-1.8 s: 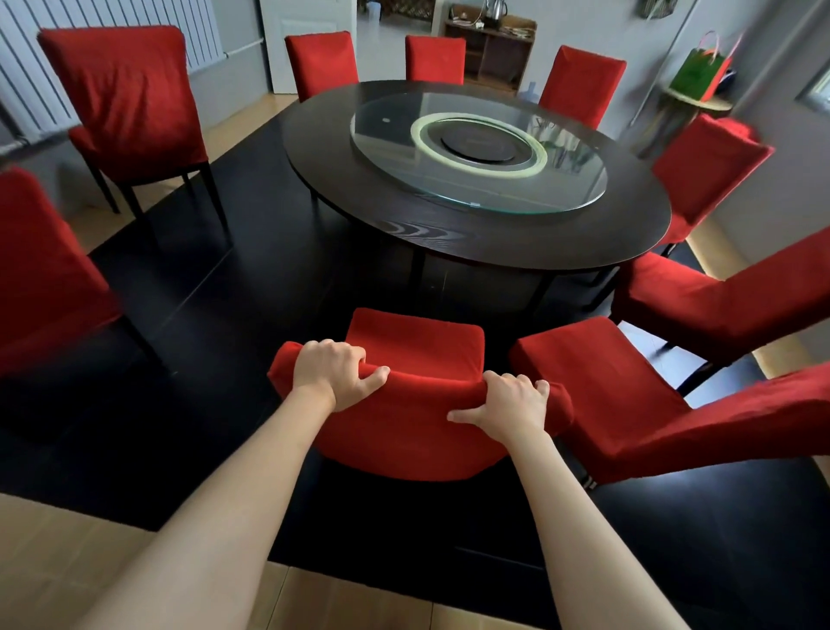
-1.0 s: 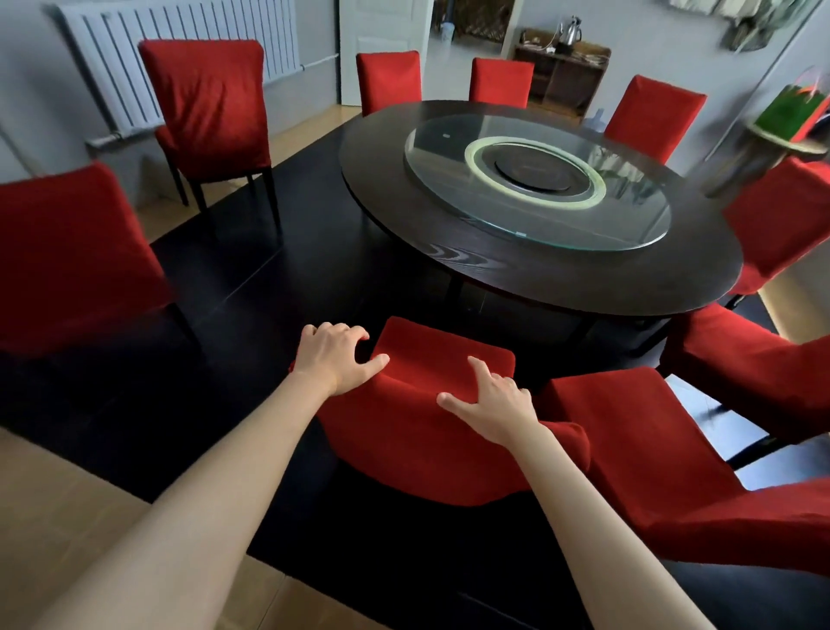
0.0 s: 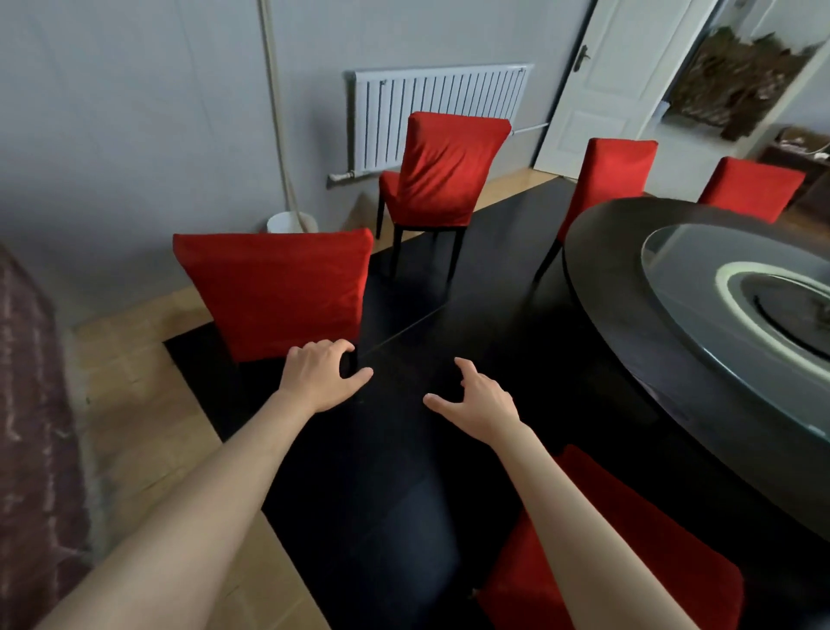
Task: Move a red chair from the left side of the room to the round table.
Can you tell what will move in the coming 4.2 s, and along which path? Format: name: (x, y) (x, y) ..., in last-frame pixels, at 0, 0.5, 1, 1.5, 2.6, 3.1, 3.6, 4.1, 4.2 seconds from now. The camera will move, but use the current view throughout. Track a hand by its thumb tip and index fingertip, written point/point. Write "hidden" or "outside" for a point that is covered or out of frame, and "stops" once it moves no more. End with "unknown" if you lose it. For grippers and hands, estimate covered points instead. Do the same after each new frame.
red covered chair: (283, 296) (283, 296) (283, 296) (292, 284) (294, 295) (300, 301) (304, 310) (309, 316) (310, 315)
left hand: (370, 365)/(349, 345) (289, 268)/(267, 260) (257, 228)/(239, 222) (271, 235)/(254, 238) (265, 236)/(252, 248) (261, 242)/(249, 252) (253, 250)/(245, 259) (243, 251)/(238, 261) (244, 250)/(241, 258)
right hand: (422, 394)/(457, 354) (340, 280)/(360, 247) (298, 236)/(316, 207) (301, 249)/(315, 218) (289, 252)/(319, 252) (279, 260)/(316, 264) (264, 271)/(308, 280) (252, 281)/(301, 291) (253, 280)/(303, 290)

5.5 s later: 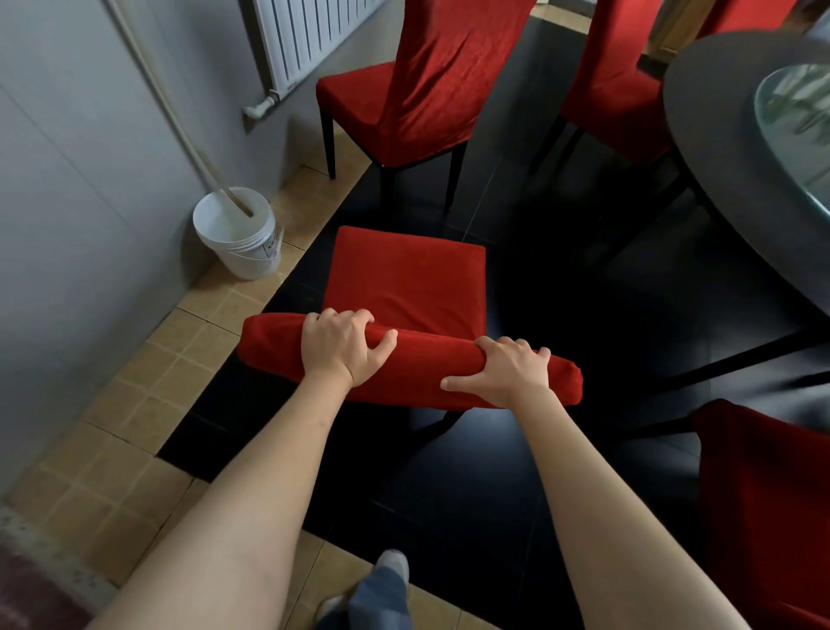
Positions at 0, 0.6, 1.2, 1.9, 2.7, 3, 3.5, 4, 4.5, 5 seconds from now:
red covered chair: (409, 327) (408, 316) (395, 347) (377, 361) (318, 350) (297, 368) (294, 361) (346, 345) (443, 312) (520, 292)
left hand: (392, 328)/(366, 320) (389, 316)/(367, 313) (375, 345)/(360, 337) (345, 350)/(340, 342) (289, 333)/(294, 327) (268, 343)/(279, 335) (275, 343)/(286, 335) (335, 332)/(333, 325) (430, 292)/(423, 291) (509, 272)/(491, 274)
right hand: (438, 377)/(473, 354) (433, 365)/(475, 350) (403, 407)/(462, 400) (361, 420)/(429, 425) (284, 404)/(364, 424) (246, 419)/(330, 448) (242, 418)/(329, 445) (309, 401)/(386, 425) (420, 353)/(479, 380) (506, 329)/(553, 357)

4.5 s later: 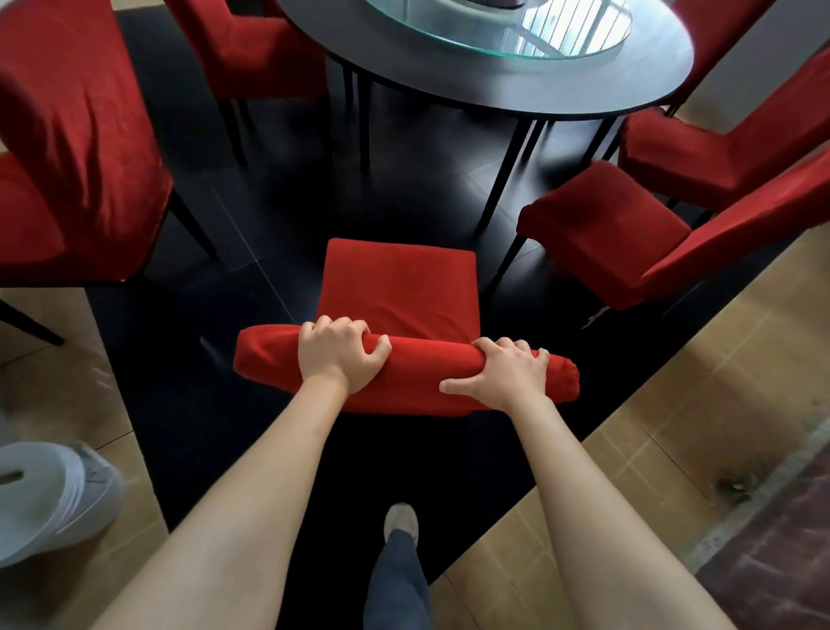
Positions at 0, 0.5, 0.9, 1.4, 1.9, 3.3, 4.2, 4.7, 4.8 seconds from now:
red covered chair: (405, 335) (424, 264) (436, 232) (440, 210) (411, 281) stops
red chair with wrinkled cover: (71, 175) (71, 175) (71, 175) (71, 175) (71, 175) (71, 175) (85, 180) (91, 189) (90, 190)
left hand: (383, 333)/(363, 339) (408, 258)/(385, 273) (416, 224)/(394, 240) (419, 201)/(398, 215) (371, 186)/(352, 181) (34, 17)/outside (37, 9)/outside (41, 10)/(14, 45) (42, 11)/(17, 46)
right hand: (438, 380)/(471, 348) (455, 298)/(482, 281) (461, 257)/(485, 248) (465, 231)/(486, 224) (429, 216)/(450, 168) (98, 28)/outside (88, 26)/outside (87, 28)/(50, 11) (89, 30)/(55, 12)

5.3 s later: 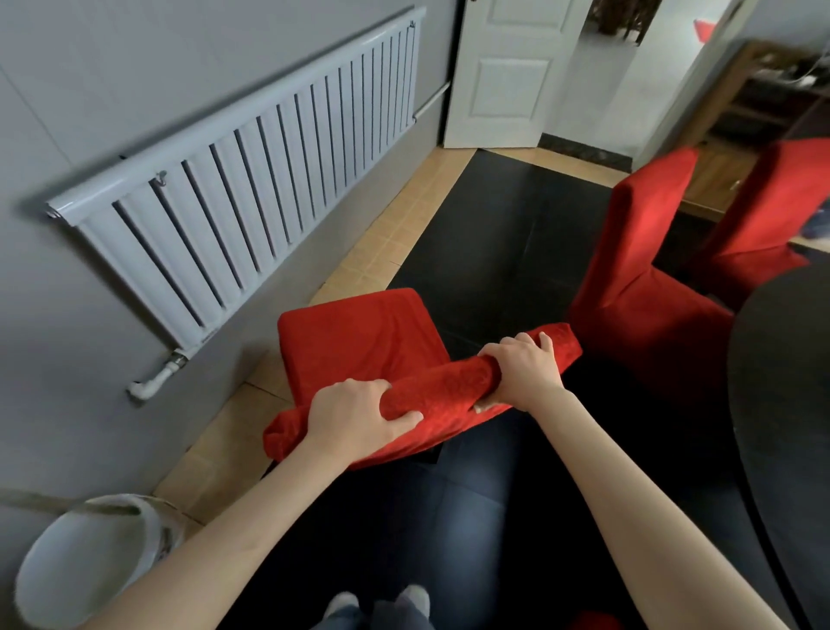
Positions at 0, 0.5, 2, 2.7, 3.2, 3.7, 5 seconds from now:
red chair with wrinkled cover: (396, 379) (408, 394) (411, 482) (420, 484) (470, 451) (495, 423) (475, 405)
left hand: (420, 411)/(386, 381) (408, 441)/(384, 402) (296, 537)/(308, 476) (311, 513)/(311, 455) (408, 455)/(400, 410) (451, 397)/(444, 364) (412, 344)/(418, 321)
right hand: (469, 413)/(475, 360) (465, 449)/(490, 396) (342, 604)/(424, 596) (347, 588)/(429, 586) (446, 519)/(516, 518) (481, 458)/(545, 461) (430, 411)/(492, 428)

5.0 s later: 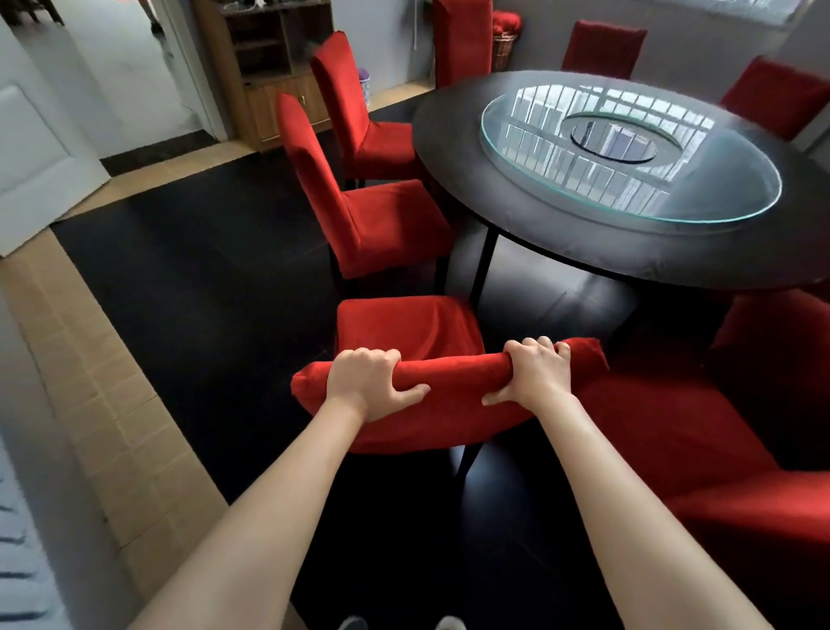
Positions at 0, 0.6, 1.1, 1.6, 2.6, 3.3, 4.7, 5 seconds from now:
red chair with wrinkled cover: (428, 377) (422, 381) (410, 385) (405, 384) (382, 366) (365, 371) (412, 334) (429, 326)
left hand: (427, 384)/(387, 373) (395, 388)/(360, 372) (350, 383)/(322, 363) (334, 379)/(311, 358) (275, 327)/(263, 308) (235, 315)/(231, 297) (320, 253)/(328, 242) (349, 244)/(353, 234)
right hand: (478, 402)/(506, 360) (449, 411)/(485, 372) (402, 415)/(451, 384) (387, 413)/(438, 383) (314, 375)/(374, 360) (268, 369)/(327, 366) (344, 302)/(391, 305) (370, 291)/(416, 293)

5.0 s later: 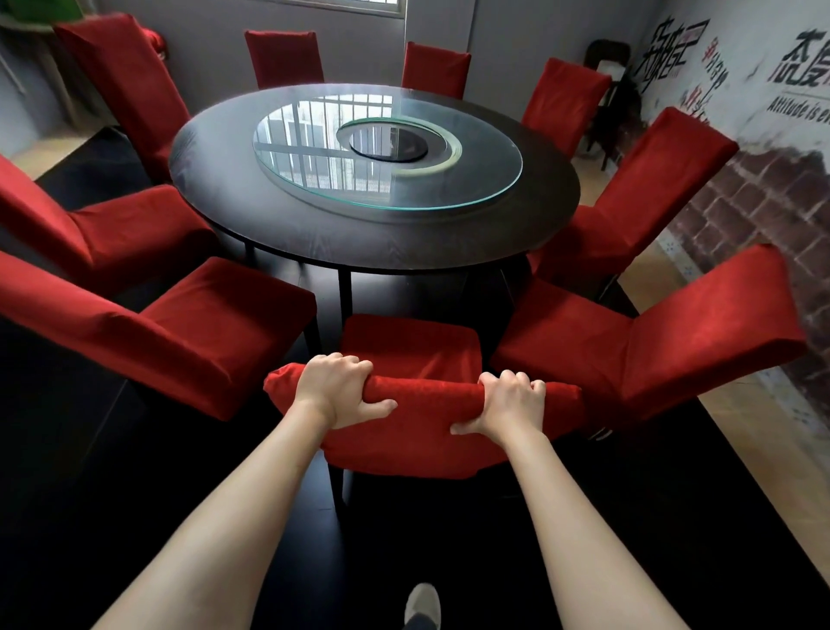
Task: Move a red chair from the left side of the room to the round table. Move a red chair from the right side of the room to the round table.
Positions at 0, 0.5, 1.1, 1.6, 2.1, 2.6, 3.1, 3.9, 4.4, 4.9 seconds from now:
red chair with wrinkled cover: (412, 400) (415, 380) (413, 382) (556, 349) stops
left hand: (397, 400)/(359, 382) (403, 367)/(365, 352) (399, 364)/(366, 350) (459, 354)/(438, 325) (667, 364)/(632, 331) (765, 349)/(731, 319) (815, 320)/(780, 297) (804, 290)/(764, 268) (771, 277)/(735, 263) (763, 289)/(728, 284)
right hand: (446, 428)/(483, 392) (447, 395)/(482, 361) (455, 387)/(484, 351) (565, 434)/(613, 377) (743, 455)/(800, 404) (816, 422)/outside outside outside/(829, 274) (800, 293)/(772, 250) (787, 294)/(744, 259)

